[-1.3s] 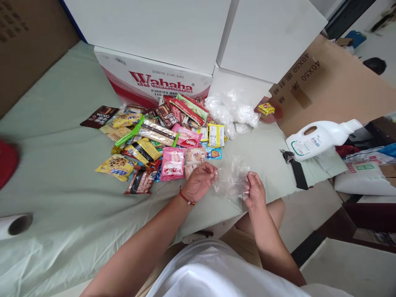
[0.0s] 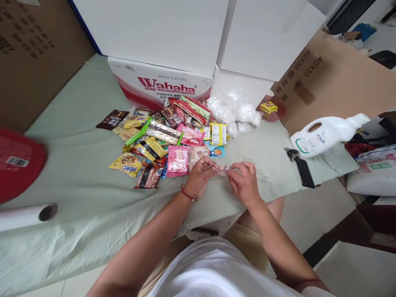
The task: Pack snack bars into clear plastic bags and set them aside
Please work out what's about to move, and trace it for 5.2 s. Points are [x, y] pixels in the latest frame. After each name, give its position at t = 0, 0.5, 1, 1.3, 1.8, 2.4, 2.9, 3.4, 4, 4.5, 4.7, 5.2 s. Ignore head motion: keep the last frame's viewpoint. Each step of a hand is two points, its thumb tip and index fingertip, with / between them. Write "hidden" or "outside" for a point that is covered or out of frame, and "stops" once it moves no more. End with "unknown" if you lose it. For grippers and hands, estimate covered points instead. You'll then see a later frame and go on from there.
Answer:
clear plastic wrap: [243, 172] [243, 158] [248, 162] [254, 170] [250, 169] [241, 171] [238, 170] [236, 171] [235, 170] [238, 171] [241, 178] [251, 183]
left hand: [219, 168]/[211, 166] [226, 184]/[225, 186] [225, 190]/[229, 193] [224, 193]/[228, 195] [226, 188]/[230, 189] [226, 170]/[221, 175] [224, 172]/[220, 175] [225, 171]/[220, 175] [225, 174]/[220, 170] [226, 176]/[222, 178] [225, 175]/[220, 176] [217, 178]/[210, 182]
right hand: [230, 176]/[223, 172] [232, 173]/[235, 169] [234, 169]/[233, 170] [230, 157]/[239, 156] [234, 157]/[234, 159] [228, 179]/[226, 179] [233, 181]/[232, 180] [230, 180]/[231, 174] [232, 176]/[233, 176] [234, 179]/[236, 180] [254, 186]/[255, 187] [270, 221]/[270, 221]

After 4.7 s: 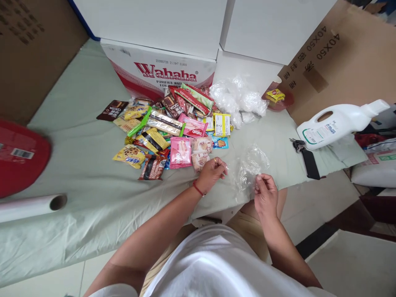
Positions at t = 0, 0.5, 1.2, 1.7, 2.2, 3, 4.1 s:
clear plastic wrap: [249, 169] [258, 174] [236, 195] [241, 189] [251, 182] [223, 191] [223, 191]
yellow and white snack packet: [222, 125] [222, 125] [222, 125] [222, 125] [222, 125] [223, 122] [232, 150]
pink wafer packet: [193, 127] [193, 127] [193, 127] [193, 127] [193, 127] [193, 127] [225, 156]
left hand: [228, 166]/[223, 168] [221, 170]/[214, 174] [202, 189]/[198, 184] [195, 166]/[194, 169] [221, 183]/[226, 177] [222, 190]/[225, 178] [218, 186]/[220, 173]
right hand: [258, 177]/[259, 179] [273, 212]/[273, 211] [235, 178]/[232, 177] [255, 169]/[253, 169] [261, 162]/[258, 162] [222, 130]/[231, 120] [233, 163]/[221, 138]

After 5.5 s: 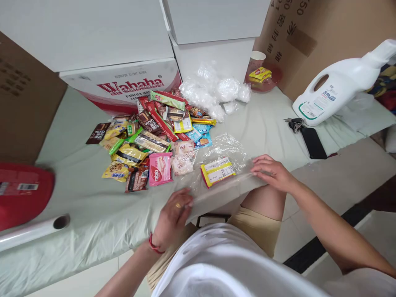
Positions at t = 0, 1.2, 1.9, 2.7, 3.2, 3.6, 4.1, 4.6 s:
clear plastic wrap: [222, 169] [209, 171] [207, 178] [217, 176] [224, 168] [223, 170] [225, 172] [212, 173]
left hand: [189, 203]/[194, 202] [216, 175]/[222, 166] [165, 169]/[173, 171] [197, 175]/[194, 180] [225, 185]/[226, 173] [222, 185]/[226, 173] [222, 184]/[226, 173] [223, 186]/[229, 176]
right hand: [254, 173]/[250, 174] [212, 155]/[213, 158] [222, 178]/[208, 183] [223, 192]/[213, 184] [255, 156]/[252, 152] [239, 158]/[239, 161] [238, 163]/[239, 158] [224, 161]/[228, 165]

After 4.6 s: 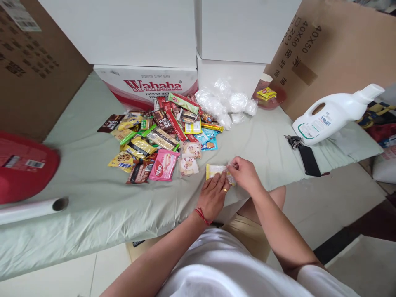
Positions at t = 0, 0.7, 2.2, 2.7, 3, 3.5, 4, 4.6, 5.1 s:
clear plastic wrap: [221, 173] [222, 174] [248, 150] [264, 113] [271, 98] stops
yellow and white snack packet: [217, 172] [222, 174] [248, 150] [264, 113] [271, 98] stops
pink wafer packet: hidden hidden [248, 150] [264, 113] [271, 98] stops
clear plastic wrap: hidden hidden [223, 119] [223, 119] [223, 119] [223, 119] [223, 117] [229, 141] [211, 168]
left hand: [223, 190]/[229, 181] [211, 184]/[219, 175] [228, 167]/[230, 167] [231, 173]/[235, 177] [236, 177]/[234, 179] [219, 178]/[224, 179] [172, 209]/[180, 213] [199, 189]/[201, 191] [210, 173]/[210, 171]
right hand: [228, 166]/[230, 170] [211, 192]/[210, 173] [249, 152]/[251, 151] unknown

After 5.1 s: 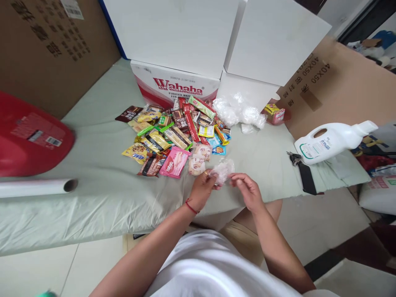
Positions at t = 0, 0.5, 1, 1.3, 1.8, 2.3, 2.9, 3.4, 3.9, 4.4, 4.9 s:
clear plastic wrap: [223, 171] [210, 179] [193, 176] [199, 178] [206, 177] [215, 168] [217, 176] [218, 190] [221, 190] [221, 188] [225, 196]
small crumpled clear plastic piece: hidden hidden hidden hidden [227, 189] [257, 166] [237, 134] stops
left hand: [222, 175]/[220, 174] [207, 186]/[206, 183] [191, 184]/[188, 178] [201, 189]/[194, 186] [202, 175]/[199, 180] [215, 176]/[210, 173] [210, 183]/[203, 184] [197, 181]/[196, 182] [202, 179]/[197, 182] [203, 181]/[200, 185] [201, 187]/[192, 190]
right hand: [238, 178]/[233, 179] [222, 183]/[220, 176] [229, 134]/[230, 134] [203, 189]/[202, 178] [239, 194]/[229, 186] [265, 168]/[264, 164] [231, 165]/[235, 148] [234, 183]/[232, 179] [243, 185]/[240, 183] [238, 185]/[236, 186] [256, 185]/[255, 185]

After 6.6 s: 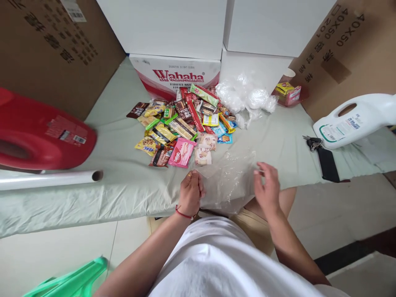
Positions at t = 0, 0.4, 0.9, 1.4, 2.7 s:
clear plastic wrap: [229, 177] [222, 183] [222, 182] [223, 180] [224, 167]
left hand: [200, 168]/[201, 179] [193, 173]/[192, 184] [202, 181]/[198, 193] [203, 186]/[198, 194] [212, 173]/[215, 160]
right hand: [251, 173]/[252, 162] [248, 189]/[245, 177] [216, 150]/[214, 148] [224, 149]/[225, 149] [212, 116]/[220, 115]

